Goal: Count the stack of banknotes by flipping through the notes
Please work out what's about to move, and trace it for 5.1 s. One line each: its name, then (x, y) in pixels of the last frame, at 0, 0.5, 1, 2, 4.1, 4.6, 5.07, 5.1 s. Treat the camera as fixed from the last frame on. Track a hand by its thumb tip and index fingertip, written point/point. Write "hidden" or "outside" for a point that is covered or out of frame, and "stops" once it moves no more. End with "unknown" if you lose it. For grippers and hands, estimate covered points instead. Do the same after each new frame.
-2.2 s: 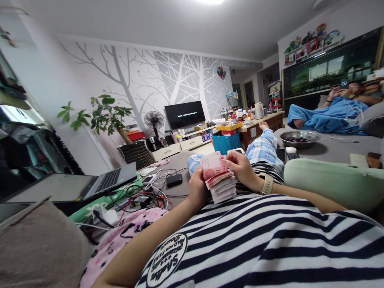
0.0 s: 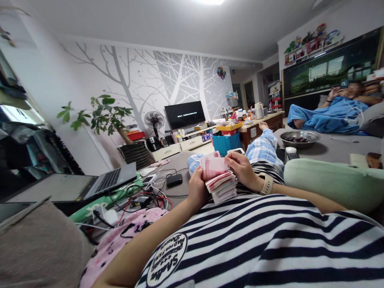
stack of banknotes: (218, 177) (218, 177) (218, 177) (219, 178) (224, 173) (228, 169) (225, 176) (224, 177)
left hand: (208, 172)/(213, 169) (209, 173)/(214, 168) (206, 167)/(210, 162) (212, 169)/(210, 162) (211, 160)/(212, 155) (229, 184)/(227, 158) (228, 192)/(244, 166) (228, 193)/(244, 168)
right hand: (225, 158)/(228, 165) (224, 159)/(225, 165) (223, 161)/(225, 170) (221, 161)/(224, 163) (220, 171)/(219, 175) (223, 167)/(221, 168) unknown

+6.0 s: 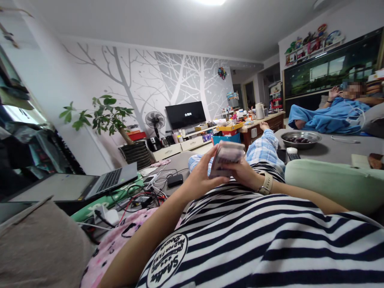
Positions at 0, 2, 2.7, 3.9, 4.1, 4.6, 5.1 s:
stack of banknotes: (226, 158) (216, 171) (216, 165) (232, 153) (231, 154) (218, 159) (219, 165)
left hand: (227, 181)/(220, 148) (220, 164)/(210, 141) (217, 166)/(199, 138) (228, 159)/(227, 156) (229, 160)/(228, 155) (216, 162)/(219, 159) (219, 166)/(222, 167)

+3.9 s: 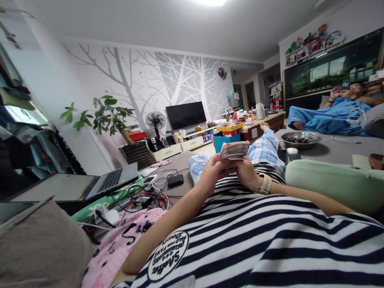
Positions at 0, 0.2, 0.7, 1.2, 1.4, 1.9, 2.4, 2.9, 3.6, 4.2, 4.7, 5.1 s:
stack of banknotes: (233, 154) (231, 155) (218, 160) (220, 165) (221, 164) (222, 165) (214, 163) (211, 162) (216, 164) stops
left hand: (229, 159)/(228, 156) (229, 160)/(228, 155) (217, 162)/(219, 159) (220, 167)/(223, 167) (222, 168)/(227, 170) (224, 168)/(228, 168) (213, 163)/(216, 161) (211, 160)/(214, 159) (211, 164)/(215, 163) (212, 164)/(214, 161) (209, 165)/(214, 161) (212, 167)/(216, 162)
right hand: (230, 162)/(228, 156) (230, 163)/(227, 156) (219, 169)/(217, 157) (225, 159)/(218, 159) (227, 157)/(221, 160) (227, 154)/(222, 158) (221, 162)/(221, 150) (217, 178)/(219, 153) (223, 159)/(226, 157) (223, 159)/(229, 165) (223, 161)/(223, 165) (225, 160)/(226, 168)

